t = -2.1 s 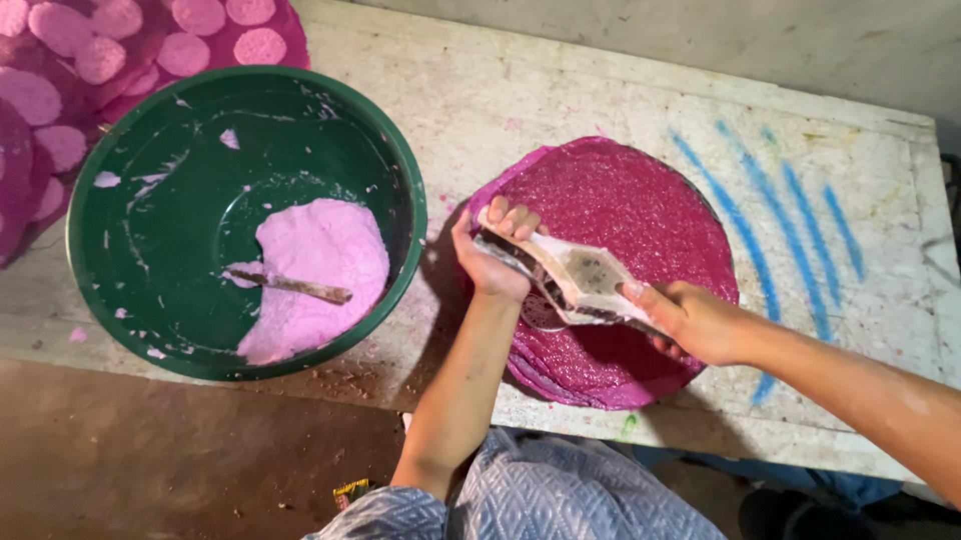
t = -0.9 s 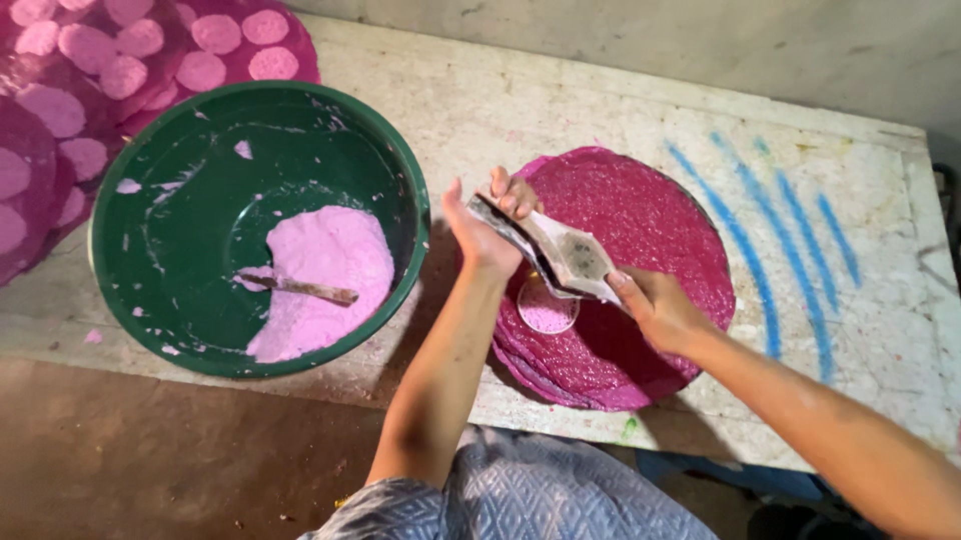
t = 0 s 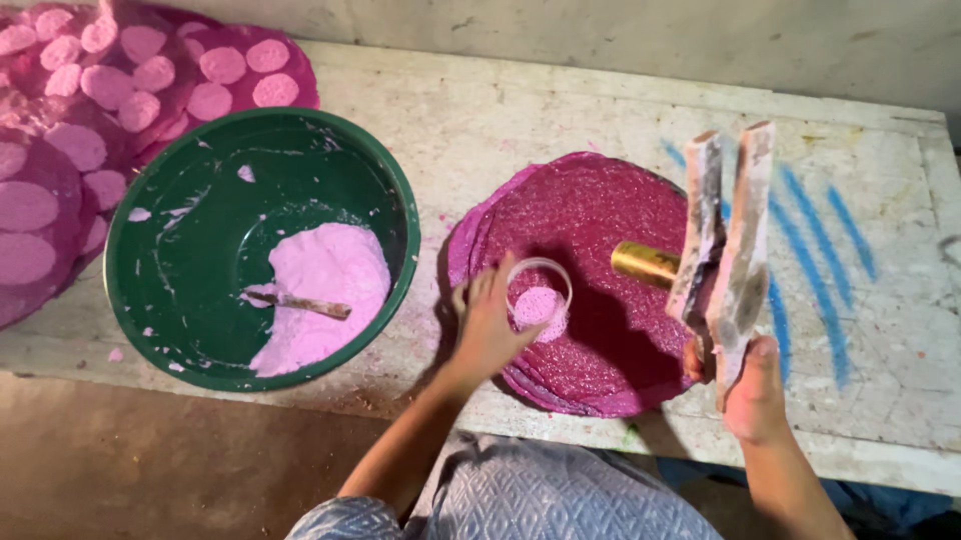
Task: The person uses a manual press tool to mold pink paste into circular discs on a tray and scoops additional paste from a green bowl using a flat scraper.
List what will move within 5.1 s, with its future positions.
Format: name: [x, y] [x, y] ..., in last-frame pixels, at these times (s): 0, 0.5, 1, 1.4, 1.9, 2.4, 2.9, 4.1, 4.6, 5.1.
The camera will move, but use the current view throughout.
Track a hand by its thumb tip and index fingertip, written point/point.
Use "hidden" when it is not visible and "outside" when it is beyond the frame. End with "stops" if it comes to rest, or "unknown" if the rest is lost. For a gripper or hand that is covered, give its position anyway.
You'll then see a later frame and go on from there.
wooden hand press with brass cylinder: [718, 278] [711, 273] [564, 242] [543, 243] [580, 227] [571, 255] [583, 502] [509, 349] [497, 342] [351, 349]
small white ring mold: [538, 291] [529, 257] [531, 274] stops
left hand: [547, 326]/[506, 251] [519, 293]/[516, 276] [457, 167]/[474, 195] [450, 181]/[460, 206] [499, 195]/[506, 186] [530, 280]/[535, 253] [496, 494]/[536, 460] [489, 411]/[512, 391] [479, 400]/[496, 382] [376, 392]/[370, 366]
right hand: [777, 344]/[696, 337] [764, 338]/[690, 328] [610, 246]/[625, 283] [582, 242]/[612, 283] [628, 229]/[632, 262] [627, 307]/[628, 284] [627, 535]/[642, 490] [640, 358]/[598, 375] [631, 358]/[569, 352] [532, 279]/[522, 260]

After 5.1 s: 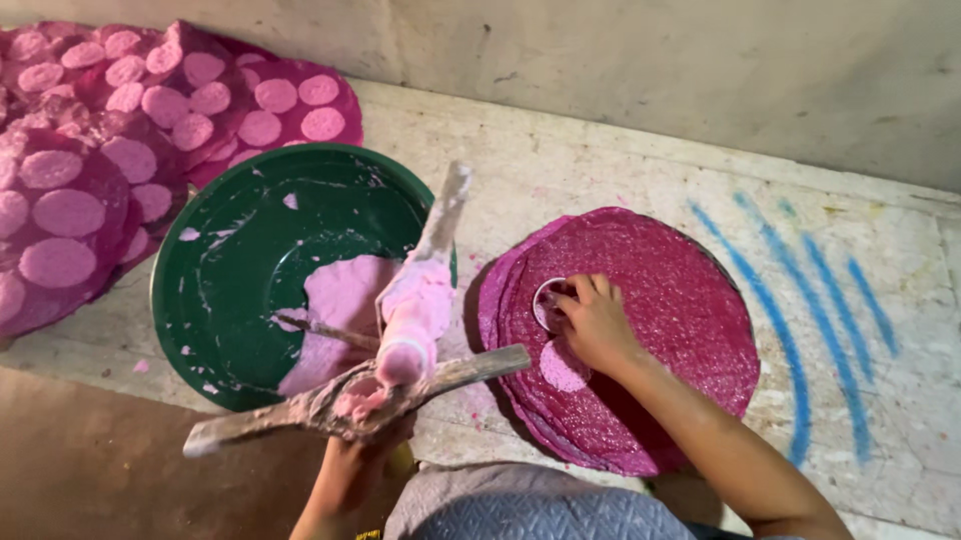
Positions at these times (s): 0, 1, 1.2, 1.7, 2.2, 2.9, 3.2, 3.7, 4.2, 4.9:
wooden hand press with brass cylinder: [383, 375] [243, 411] [214, 425] [218, 418] [157, 386] [200, 350] [216, 368] [201, 372] [202, 368] [236, 392]
flat wooden scraper: [327, 332] [327, 332] [327, 332] [327, 332] [327, 332] [327, 332] [327, 332] [327, 332] [332, 357] [338, 394]
left hand: [404, 422]/[399, 394] [299, 428]/[287, 404] [281, 436]/[280, 424] [279, 434]/[269, 414] [211, 394]/[210, 384] [234, 349]/[194, 326] [254, 367]/[206, 338] [241, 378]/[233, 359] [245, 372]/[231, 350] [267, 374]/[228, 348]
right hand: [563, 321]/[554, 301] [595, 279]/[591, 275] [583, 322]/[586, 310] [594, 317]/[593, 301] [424, 291]/[391, 270] [330, 337]/[309, 313] [261, 427]/[235, 404] [319, 380]/[299, 351] [373, 332]/[362, 304] [399, 393]/[371, 386]

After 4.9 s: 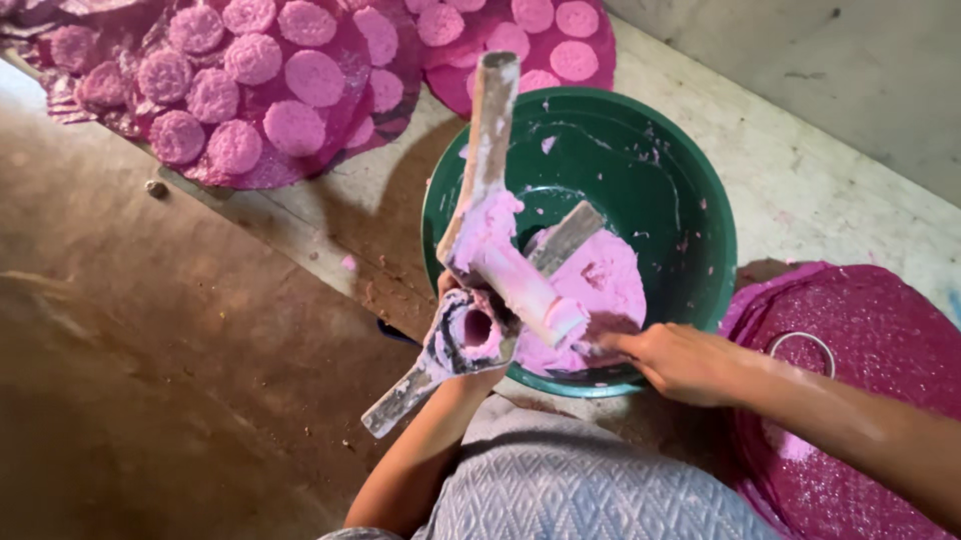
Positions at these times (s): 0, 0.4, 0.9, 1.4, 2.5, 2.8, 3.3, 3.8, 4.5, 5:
wooden hand press with brass cylinder: [480, 303] [465, 259] [516, 277] [469, 203] [478, 245] [492, 241] [458, 202] [458, 164] [859, 511] [948, 415]
flat wooden scraper: [608, 345] [675, 368] [561, 294] [550, 276] [569, 266] [532, 256] [529, 222] [558, 283] [543, 274] [543, 274]
left hand: [514, 295]/[483, 256] [498, 261]/[455, 222] [538, 305]/[544, 240] [485, 211]/[465, 162] [494, 274]/[486, 217] [497, 273]/[508, 218] [477, 230]/[457, 191] [500, 202]/[485, 166] [817, 500]/[831, 459] [902, 445]/[911, 392]
right hand: [638, 359]/[598, 341] [744, 383]/[710, 372] [596, 321]/[588, 294] [590, 316]/[570, 265] [672, 313]/[625, 274] [587, 288]/[576, 262] [581, 276]/[560, 233] [598, 319]/[583, 269] outside outside/[939, 433]

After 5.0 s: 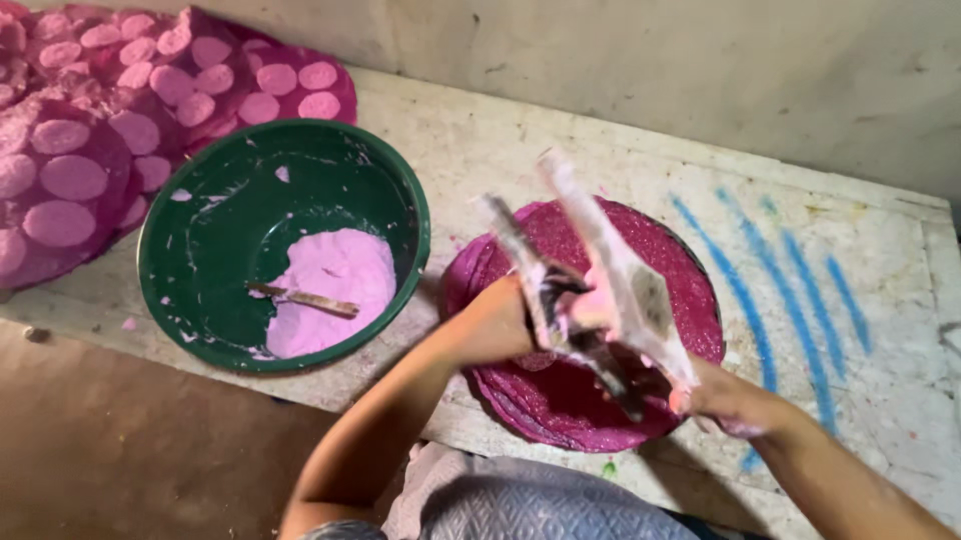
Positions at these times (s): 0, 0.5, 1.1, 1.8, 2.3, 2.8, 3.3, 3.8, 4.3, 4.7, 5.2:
wooden hand press with brass cylinder: [593, 312] [719, 324] [596, 348] [595, 315] [603, 315] [575, 315] [596, 309] [655, 301] [709, 310] [625, 306] [568, 264]
small white ring mold: [537, 319] [537, 319] [537, 319] [537, 319] [537, 319] [537, 319] [537, 319] [537, 319] [550, 282] stops
left hand: [560, 347]/[568, 303] [500, 343]/[448, 289] [464, 250]/[545, 214] [472, 225]/[496, 235] [506, 229]/[519, 237] [481, 220]/[502, 231] [503, 215]/[521, 225] [543, 339]/[539, 271] [550, 320]/[545, 239] [540, 226]/[577, 214] [459, 184]/[484, 202]
right hand: [679, 398]/[625, 333] [727, 429]/[688, 355] [732, 429]/[635, 418] [653, 339]/[635, 377] [657, 338]/[663, 388] [624, 338]/[624, 391] [640, 332]/[637, 371] [709, 335]/[647, 329] [771, 360]/[687, 317] [684, 346]/[644, 374] [608, 277]/[615, 313]

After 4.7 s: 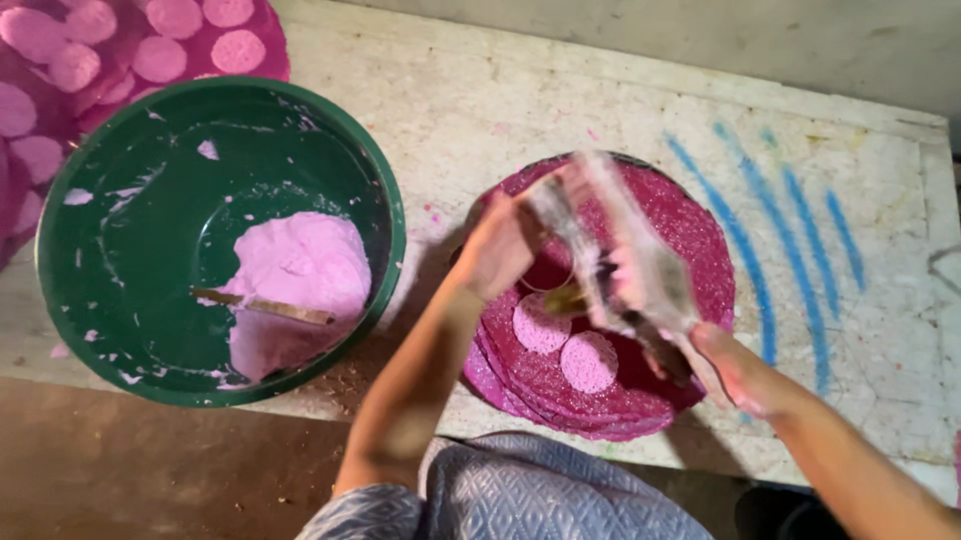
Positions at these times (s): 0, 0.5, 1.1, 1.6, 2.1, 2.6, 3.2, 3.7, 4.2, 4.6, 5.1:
wooden hand press with brass cylinder: [631, 285] [562, 238] [563, 224] [576, 222] [564, 220] [737, 249] [671, 380] [527, 514] [230, 397] [78, 341] [100, 349]
small white ring mold: [547, 262] [547, 262] [547, 262] [547, 262] [547, 262] [547, 261] [584, 227] stops
flat wooden scraper: [264, 306] [264, 306] [264, 306] [264, 306] [264, 306] [264, 306] [264, 306] [264, 306] [264, 306] [262, 305] [295, 322]
left hand: [529, 204]/[570, 177] [421, 149]/[456, 171] [434, 133]/[464, 162] [459, 145]/[484, 165] [435, 124]/[486, 130] [563, 291]/[529, 216] [657, 456]/[720, 371] [454, 508]/[481, 486] [179, 469]/[225, 430] [126, 338]/[83, 317] [139, 329]/[82, 305]
right hand: [697, 324]/[648, 347] [610, 250]/[616, 284] [603, 238]/[614, 262] [623, 233]/[642, 271] [611, 239]/[613, 254] [785, 321]/[717, 299] [737, 463]/[736, 409] outside/[587, 507] [366, 245]/[308, 261] [306, 334]/[295, 305] [278, 276]/[306, 273]

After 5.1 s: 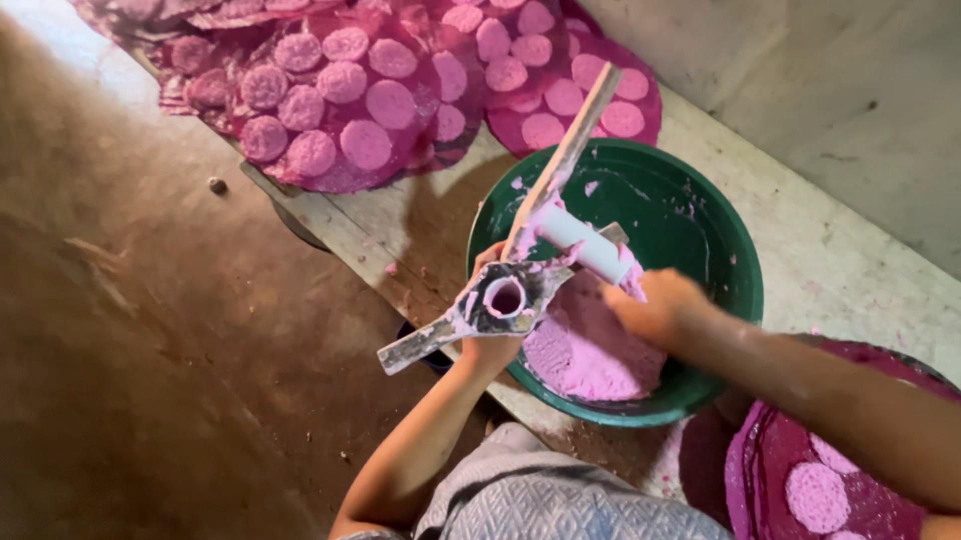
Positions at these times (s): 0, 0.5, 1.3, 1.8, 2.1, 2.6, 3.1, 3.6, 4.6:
wooden hand press with brass cylinder: [510, 285] [515, 274] [583, 291] [539, 279] [564, 289] [560, 288] [562, 275] [528, 225] [532, 226]
flat wooden scraper: [593, 335] [629, 370] [659, 303] [633, 294] [616, 318] [606, 313] [595, 281] [592, 270] [684, 228]
left hand: [544, 286]/[523, 249] [545, 280]/[525, 242] [581, 316]/[585, 275] [564, 307]/[566, 261] [572, 321]/[584, 279] [573, 306]/[587, 263] [577, 303]/[596, 245] [552, 238]/[543, 190] [551, 272]/[518, 167]
right hand: [611, 294]/[624, 302] [671, 396]/[624, 367] [699, 328]/[666, 300] [757, 348]/[711, 311] [659, 358]/[626, 330] [660, 346]/[639, 307] [624, 310]/[621, 278] [620, 322]/[610, 264] [730, 293]/[726, 249]

